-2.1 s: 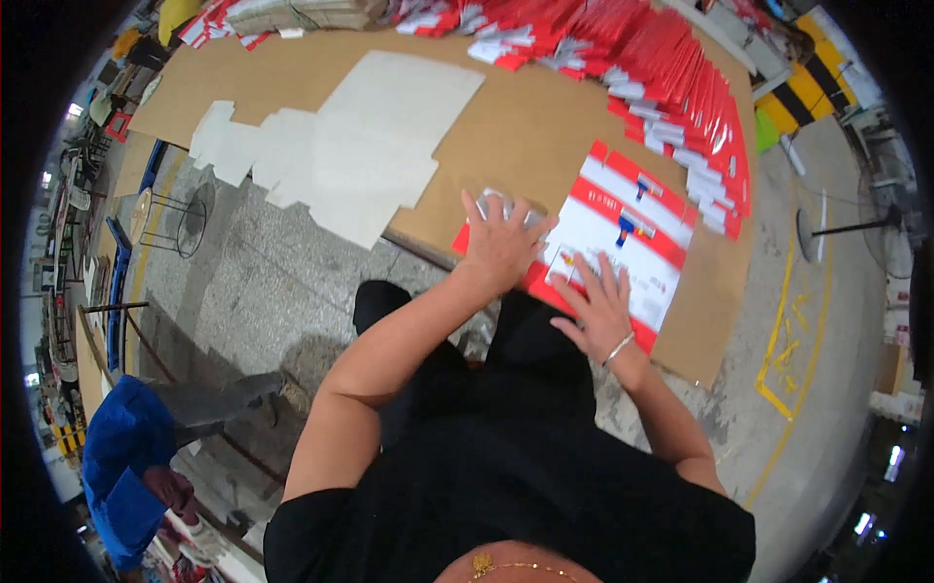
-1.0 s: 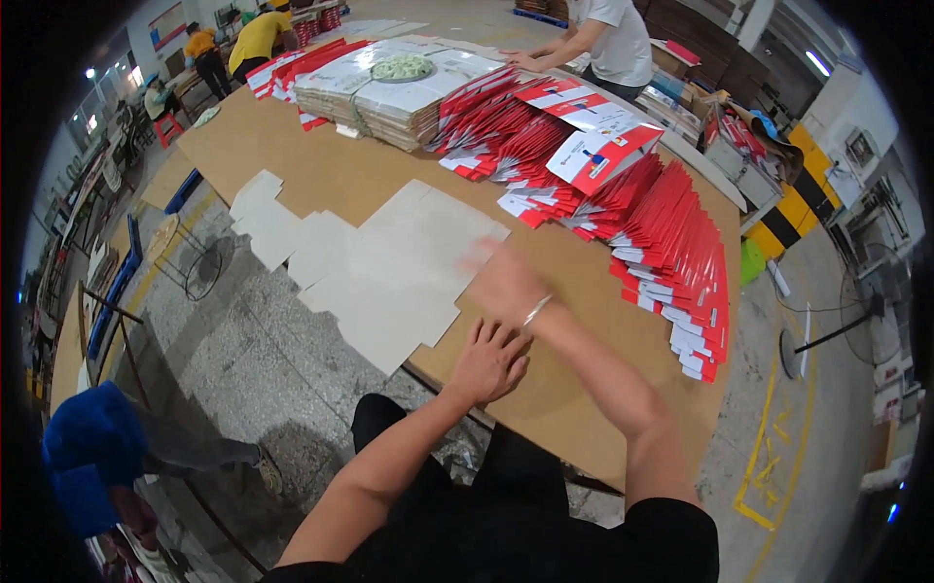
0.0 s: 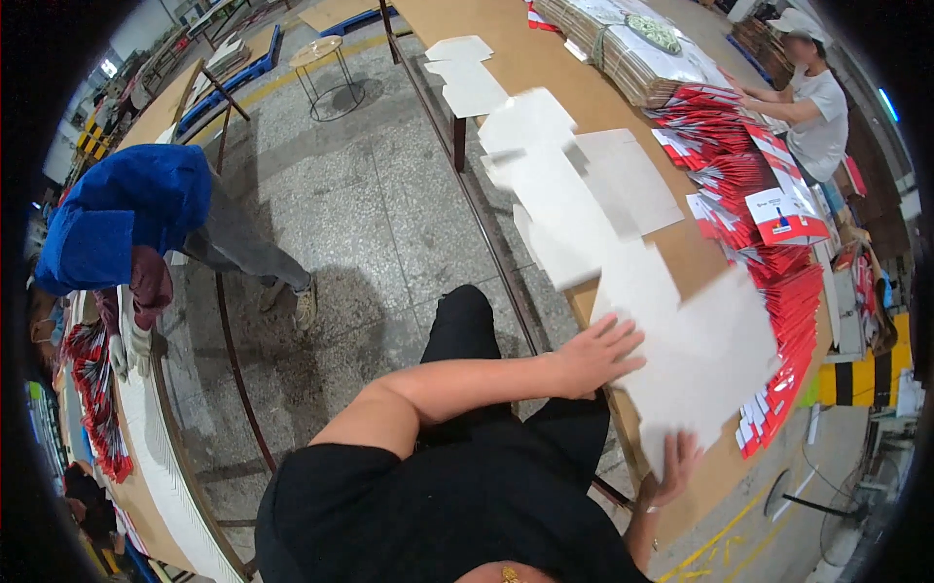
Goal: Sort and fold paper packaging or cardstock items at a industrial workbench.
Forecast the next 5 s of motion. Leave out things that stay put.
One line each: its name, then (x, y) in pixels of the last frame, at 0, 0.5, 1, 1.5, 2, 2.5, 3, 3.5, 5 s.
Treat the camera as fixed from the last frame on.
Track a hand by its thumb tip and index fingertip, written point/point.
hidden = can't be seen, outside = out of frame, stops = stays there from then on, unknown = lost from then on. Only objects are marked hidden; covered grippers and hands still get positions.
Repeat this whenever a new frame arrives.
red and white printed carton: (664, 335) (669, 397) (670, 401) (644, 381) (672, 377) (669, 386) (674, 374) (674, 388) (686, 412)
left hand: (609, 393)/(650, 368) (638, 428)/(646, 422) (634, 400)/(659, 392) (624, 457)/(656, 449) (607, 465)/(627, 434) (603, 368)/(620, 356) (653, 348)/(653, 332) (604, 310)/(600, 254) (609, 386)/(639, 376)
right hand: (657, 456)/(672, 435) (673, 472)/(696, 475) (643, 446)/(647, 434) (622, 447)/(625, 446) (658, 412)/(665, 411) (634, 423)/(660, 389) (647, 422)/(661, 401) (628, 432)/(650, 401) (623, 435)/(621, 412)

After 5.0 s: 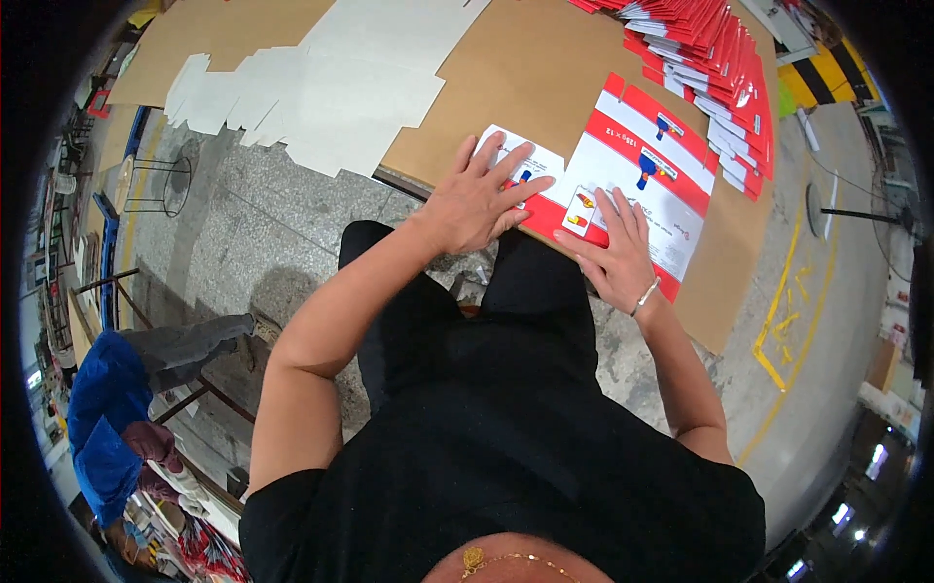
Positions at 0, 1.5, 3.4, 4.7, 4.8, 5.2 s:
red and white printed carton: (358, 85) (358, 85) (567, 167) (540, 167) (559, 169) (560, 175)
left hand: (524, 216)/(549, 181) (507, 133)/(506, 119) (570, 249)/(585, 223) (594, 243)/(609, 214) (600, 252)/(619, 220) (602, 270)/(630, 236)

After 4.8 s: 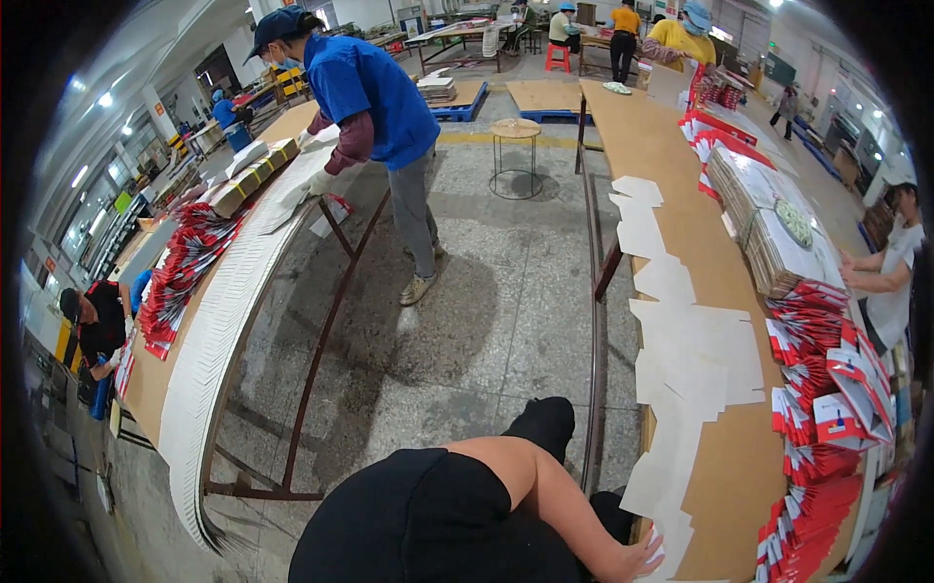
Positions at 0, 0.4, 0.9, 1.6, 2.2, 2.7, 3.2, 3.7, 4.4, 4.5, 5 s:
red and white printed carton: (668, 525) (661, 527) (697, 520) (706, 531) (690, 553) (699, 548) (695, 552) (693, 551) (730, 551) (802, 520) (887, 349)
left hand: (621, 582)/(650, 578) outside (611, 533)/(636, 513) (661, 489)/(664, 481) (640, 460)/(657, 444) (651, 475)/(688, 464) (641, 508)/(669, 505) (642, 514)/(672, 508) (681, 458)/(695, 447) (682, 443)/(696, 431) (673, 475)/(691, 463)
right hand: outside/(606, 581) outside (652, 550)/(671, 542) (653, 569)/(673, 548) (637, 567)/(665, 548) (640, 557)/(663, 536) (626, 555)/(636, 534) (627, 554)/(640, 532) outside/(702, 576) outside/(783, 582) (882, 392)/(885, 365)

